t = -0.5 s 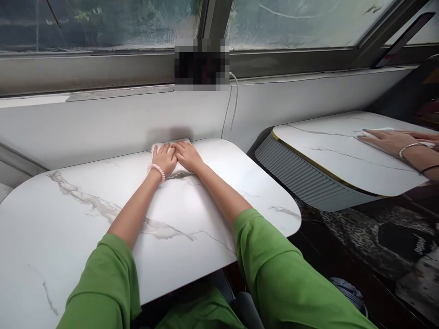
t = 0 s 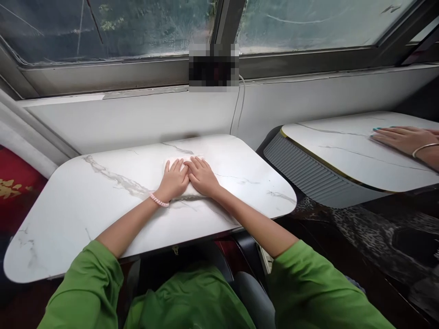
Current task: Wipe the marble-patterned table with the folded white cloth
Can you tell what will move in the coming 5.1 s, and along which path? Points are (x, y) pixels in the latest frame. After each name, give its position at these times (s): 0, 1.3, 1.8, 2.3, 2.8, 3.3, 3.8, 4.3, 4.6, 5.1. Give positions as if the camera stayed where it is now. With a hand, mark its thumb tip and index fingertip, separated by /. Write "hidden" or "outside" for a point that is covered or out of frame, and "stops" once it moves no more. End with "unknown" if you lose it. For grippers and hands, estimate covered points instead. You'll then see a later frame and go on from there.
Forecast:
folded white cloth: (186, 179) (157, 154) (161, 193) (156, 219) (138, 167) (138, 160) (137, 190) (126, 233) (119, 209) (114, 166)
left hand: (186, 174)/(188, 165) (156, 151)/(160, 145) (160, 189)/(164, 178) (154, 215)/(159, 197) (136, 163)/(141, 154) (135, 156)/(139, 150) (135, 184)/(139, 173) (120, 230)/(127, 210) (116, 204)/(123, 189) (111, 161)/(117, 155)
right hand: (190, 172)/(184, 163) (161, 150)/(155, 146) (163, 188)/(160, 176) (157, 213)/(152, 197) (138, 161)/(135, 151) (138, 155)/(137, 145) (138, 183)/(136, 171) (123, 229)/(120, 208) (119, 203)/(115, 189) (113, 161)/(111, 155)

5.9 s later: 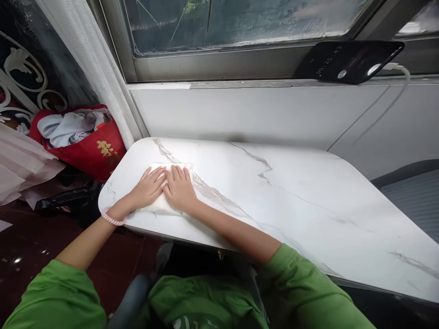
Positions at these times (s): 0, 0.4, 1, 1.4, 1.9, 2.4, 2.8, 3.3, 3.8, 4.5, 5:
folded white cloth: (165, 188) (152, 206) (155, 153) (155, 146) (132, 176) (128, 200) (137, 175) (156, 146) (158, 155) (159, 211) (171, 168)
left hand: (163, 186)/(171, 176) (148, 204)/(157, 190) (157, 146)/(162, 142) (153, 141)/(158, 137) (131, 171)/(136, 162) (123, 197)/(128, 182) (136, 169)/(140, 160) (156, 140)/(160, 137) (158, 150)/(162, 143) (156, 205)/(163, 188) (169, 161)/(173, 152)
right hand: (166, 185)/(165, 171) (150, 203)/(150, 186) (159, 147)/(158, 141) (155, 141)/(155, 136) (132, 171)/(132, 160) (123, 195)/(125, 182) (137, 167)/(136, 159) (157, 140)/(156, 136) (160, 149)/(158, 143) (158, 204)/(157, 187) (173, 159)/(168, 154)

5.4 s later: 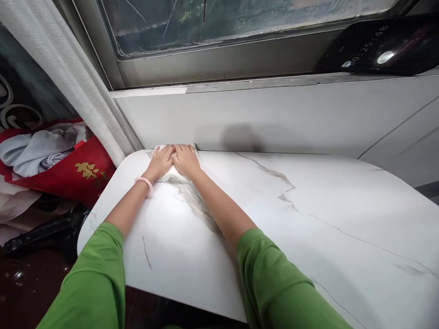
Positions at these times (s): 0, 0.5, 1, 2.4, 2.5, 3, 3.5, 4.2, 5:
folded white cloth: (174, 162) (177, 175) (192, 225) (228, 165) (233, 169) (285, 247) (297, 258) (277, 162) outside
left hand: (171, 156)/(178, 150) (175, 169)/(180, 160) (190, 218)/(194, 200) (230, 156)/(233, 148) (234, 162)/(238, 153) (291, 241)/(288, 216) (310, 255)/(305, 226) (285, 153)/(283, 145) outside
right hand: (176, 155)/(172, 150) (181, 168)/(175, 163) (197, 216)/(188, 199) (236, 155)/(227, 147) (240, 161)/(229, 151) (295, 240)/(272, 212) (308, 248)/(283, 218) (289, 152)/(274, 145) outside

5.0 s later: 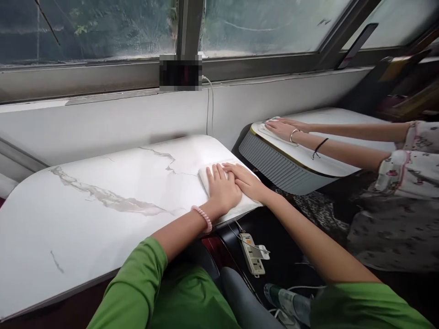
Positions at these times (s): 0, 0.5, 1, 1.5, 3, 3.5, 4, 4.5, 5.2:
folded white cloth: (229, 189) (226, 174) (199, 144) (199, 149) (181, 153) (179, 147) (182, 171) (185, 209) (164, 162)
left hand: (235, 182)/(227, 168) (232, 166)/(227, 156) (201, 138)/(200, 134) (202, 143)/(199, 137) (181, 147)/(182, 141) (180, 142)/(180, 138) (183, 165)/(183, 156) (184, 205)/(186, 189) (162, 156)/(166, 150)
right hand: (233, 179)/(219, 171) (230, 165)/(218, 158) (202, 137)/(194, 135) (202, 142)/(194, 139) (183, 146)/(176, 142) (182, 141)/(175, 138) (185, 163)/(177, 156) (185, 200)/(177, 190) (163, 154)/(158, 152)

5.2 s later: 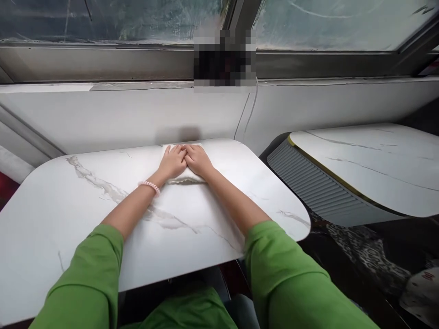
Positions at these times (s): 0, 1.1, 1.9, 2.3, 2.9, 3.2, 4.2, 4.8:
folded white cloth: (185, 164) (182, 211) (153, 182) (151, 160) (151, 182) (151, 225) (128, 162) (127, 172)
left hand: (185, 157)/(189, 150) (181, 203)/(186, 188) (151, 174)/(159, 164) (149, 153)/(156, 148) (149, 177)/(153, 166) (147, 218)/(153, 201) (125, 156)/(132, 152) (124, 167)/(131, 158)
right hand: (186, 155)/(179, 151) (185, 201)/(177, 187) (154, 171)/(149, 164) (152, 153)/(148, 150) (152, 174)/(146, 167) (151, 214)/(144, 197) (127, 155)/(124, 152) (127, 165)/(123, 158)

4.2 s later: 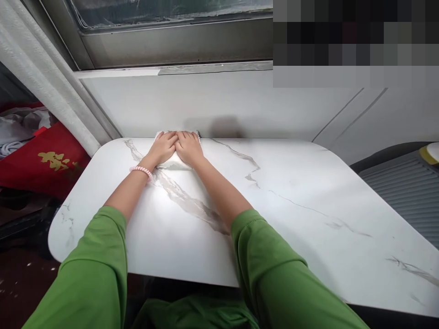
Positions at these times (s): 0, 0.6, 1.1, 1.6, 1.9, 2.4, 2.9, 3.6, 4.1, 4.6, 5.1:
folded white cloth: (176, 150) (175, 160) (165, 212) (151, 217) (144, 170) (141, 152) (118, 193) (81, 225) (121, 158) (122, 164) (121, 239)
left hand: (175, 143)/(182, 139) (174, 154)/(181, 146) (164, 208)/(171, 193) (148, 208)/(159, 192) (141, 162)/(151, 154) (139, 146)/(148, 141) (116, 186)/(127, 174) (76, 216)/(90, 195) (119, 151)/(128, 144) (121, 156)/(131, 149) (115, 232)/(126, 206)
right hand: (178, 142)/(174, 139) (178, 153)/(173, 145) (166, 206)/(165, 187) (153, 206)/(147, 191) (144, 162)/(141, 152) (142, 146)/(139, 139) (119, 184)/(118, 171) (73, 216)/(79, 194) (121, 150)/(119, 145) (122, 155)/(121, 147) (118, 229)/(114, 209)

